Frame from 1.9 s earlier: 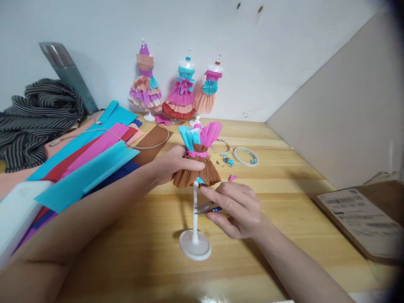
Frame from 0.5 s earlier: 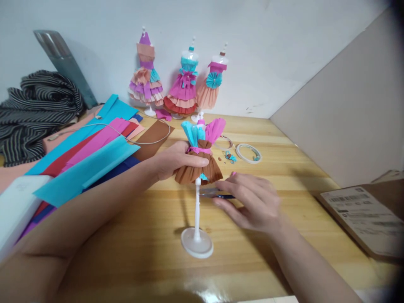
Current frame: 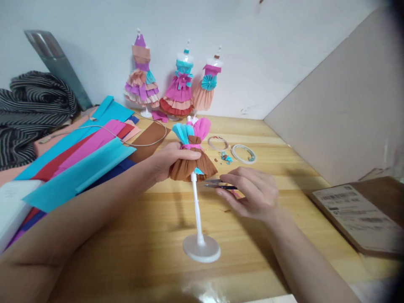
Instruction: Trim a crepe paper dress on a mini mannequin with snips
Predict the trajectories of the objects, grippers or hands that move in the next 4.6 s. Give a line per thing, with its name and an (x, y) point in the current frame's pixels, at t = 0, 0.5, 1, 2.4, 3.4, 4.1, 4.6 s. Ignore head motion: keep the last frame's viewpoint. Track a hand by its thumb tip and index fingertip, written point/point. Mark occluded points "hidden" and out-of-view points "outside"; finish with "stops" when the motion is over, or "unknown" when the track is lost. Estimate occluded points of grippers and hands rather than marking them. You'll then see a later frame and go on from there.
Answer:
mini mannequin in brown-skirted crepe dress: (193, 167) (192, 165) (195, 169) (193, 166) (196, 171) (196, 174) (197, 177)
left hand: (204, 156)/(203, 156) (203, 154)/(205, 155) (207, 159)/(208, 159) (204, 155)/(206, 158) (208, 161)/(210, 163) (210, 166)/(211, 165) (210, 169)/(212, 167)

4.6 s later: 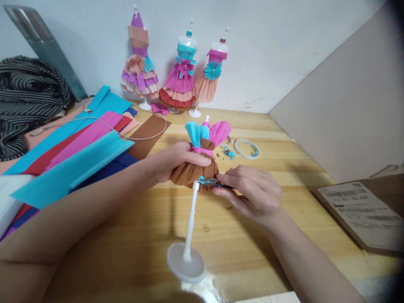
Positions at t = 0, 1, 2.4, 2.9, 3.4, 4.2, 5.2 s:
mini mannequin in brown-skirted crepe dress: (198, 173) (190, 151) (217, 182) (219, 205) (229, 202) (238, 197) (191, 174)
blue-handled thread snips: (218, 183) (212, 194) hidden (228, 166) (251, 155) (299, 158) (249, 165)
left hand: (213, 164)/(214, 162) (202, 142)/(206, 130) (229, 207)/(240, 199) (227, 244)/(237, 236) (224, 207)/(241, 214) (238, 224)/(238, 199) (203, 193)/(200, 174)
right hand: (213, 187)/(217, 184) (208, 204)/(206, 194) unknown

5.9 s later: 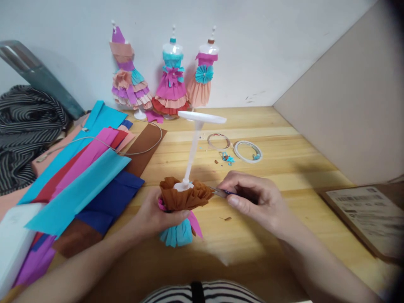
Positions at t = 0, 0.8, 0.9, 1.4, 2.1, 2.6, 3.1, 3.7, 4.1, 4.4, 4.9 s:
mini mannequin in brown-skirted crepe dress: (184, 196) (186, 199) (186, 199) (187, 201) (187, 201) (187, 201) (187, 202) (187, 201) (187, 202) (188, 205) (188, 205)
left hand: (192, 211)/(194, 194) (194, 213)/(197, 197) (195, 214)/(196, 198) (195, 216)/(194, 200) (195, 216)/(196, 200) (195, 217)/(194, 201) (194, 217)/(192, 201) (194, 216)/(193, 204) (195, 218)/(197, 199) (193, 222)/(197, 205) (194, 223)/(199, 204)
right hand: (226, 197)/(220, 197) (228, 200)/(224, 201) (227, 201)/(225, 204) (225, 202)/(223, 203) (222, 204)/(216, 204) (222, 204)/(216, 205) (220, 203)/(216, 204) (221, 205)/(218, 206) (222, 202)/(220, 203) (225, 207)/(220, 205) (218, 208)/(213, 203)

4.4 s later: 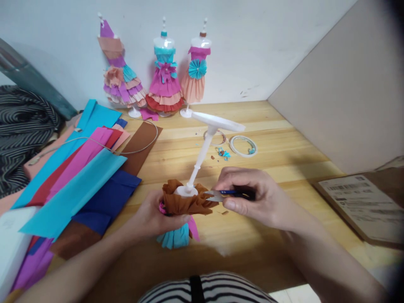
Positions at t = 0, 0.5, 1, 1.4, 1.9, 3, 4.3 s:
blue-handled thread snips: (223, 194) (218, 192) (217, 192) (216, 192) (217, 192) (220, 189) (216, 190)
right hand: (220, 201)/(215, 200) (213, 203)/(209, 198) (213, 204)/(206, 197) (213, 204)/(205, 197) (213, 201)/(206, 199) (216, 197)/(211, 192) (211, 199)/(207, 194)

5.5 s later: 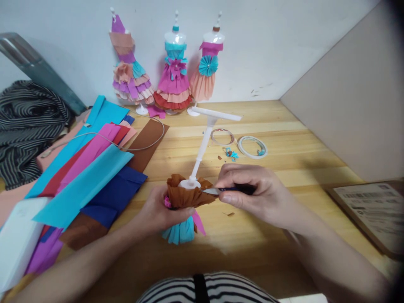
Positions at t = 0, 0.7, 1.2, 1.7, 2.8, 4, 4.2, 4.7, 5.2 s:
blue-handled thread snips: (222, 190) (223, 189) (220, 191) (220, 190) (222, 191) (219, 193) (218, 194) (225, 191) (252, 210)
left hand: (194, 210)/(192, 196) (194, 211)/(193, 197) (196, 213)/(194, 198) (195, 213)/(194, 204) (195, 214)/(193, 208) (195, 214)/(194, 208) (197, 216)/(195, 207) (195, 212)/(193, 201) unknown
right hand: (216, 194)/(215, 197) (217, 198)/(216, 195) (213, 199)/(210, 196) (214, 199)/(211, 197) (217, 199)/(216, 197) (215, 202)/(211, 200) (215, 203)/(211, 201) (231, 198)/(221, 197) (207, 218)/(208, 194)

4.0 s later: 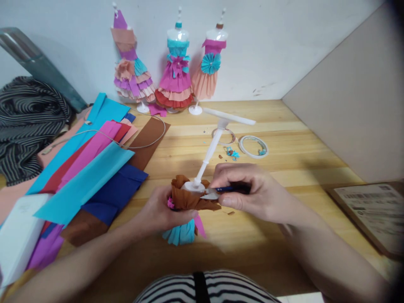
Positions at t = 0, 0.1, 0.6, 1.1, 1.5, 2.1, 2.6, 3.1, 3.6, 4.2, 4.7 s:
mini mannequin in brown-skirted crepe dress: (192, 197) (192, 197) (191, 195) (188, 191) (185, 188) (190, 187) (188, 177) (187, 169) (191, 169) (192, 161) (194, 132)
blue-handled thread snips: (220, 191) (220, 192) (226, 189) (254, 208) (283, 227) (219, 177) (218, 178) (231, 176) (223, 171) (227, 199) (203, 163)
right hand: (217, 200)/(212, 198) (217, 201)/(212, 199) (233, 196)/(223, 195) (208, 216)/(210, 192) (232, 207)/(226, 211) (207, 191)/(216, 200) (206, 190)/(209, 194) (222, 184)/(216, 195) (202, 174)/(215, 186) (217, 215)/(193, 197) (189, 166)/(190, 165)

